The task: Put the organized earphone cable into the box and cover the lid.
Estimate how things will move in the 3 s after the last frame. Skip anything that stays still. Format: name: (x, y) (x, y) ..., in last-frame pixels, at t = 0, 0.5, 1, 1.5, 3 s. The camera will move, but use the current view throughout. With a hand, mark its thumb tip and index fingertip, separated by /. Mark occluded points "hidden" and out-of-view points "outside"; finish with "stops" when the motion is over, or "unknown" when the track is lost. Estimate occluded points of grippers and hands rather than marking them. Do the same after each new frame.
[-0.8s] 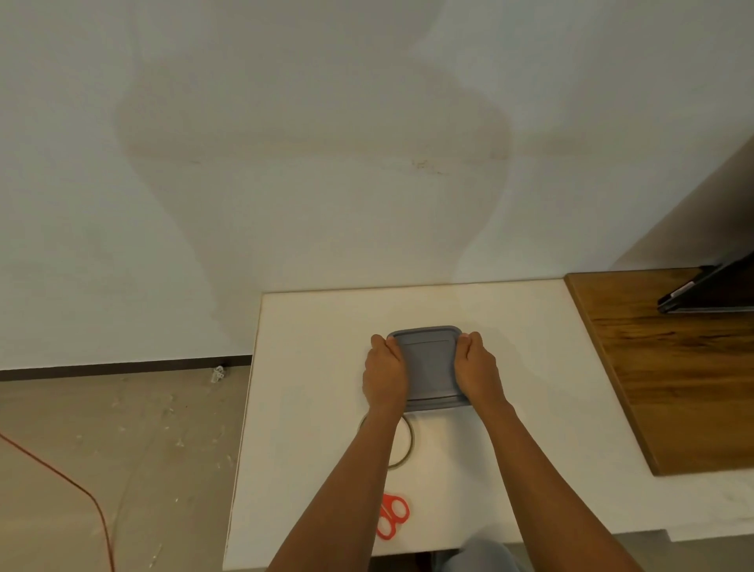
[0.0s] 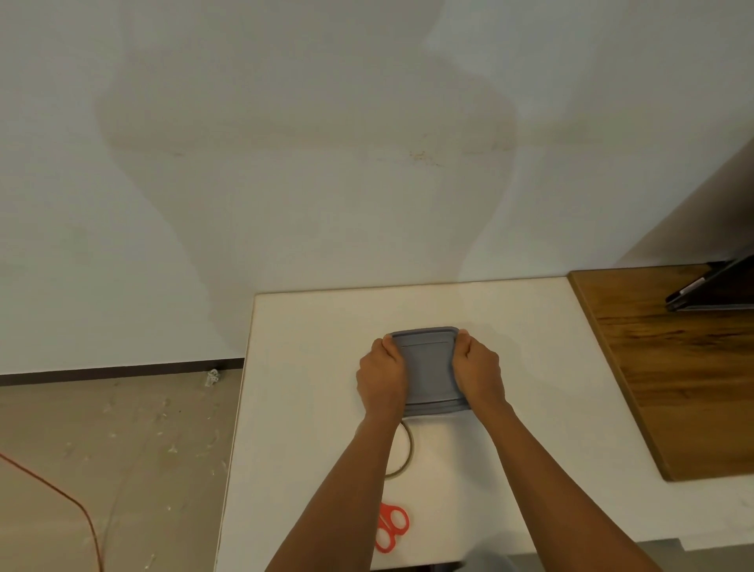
plastic box with gray lid: (429, 372) (427, 351) (428, 335) (428, 318) (431, 319)
left hand: (381, 337)/(392, 354) (383, 317)/(387, 334) (385, 302)/(387, 320) (394, 294)/(387, 308) (408, 430)/(396, 417)
right hand: (464, 332)/(451, 355) (459, 320)/(458, 334) (463, 305)/(460, 316) (475, 298)/(471, 302) (486, 365)/(488, 364)

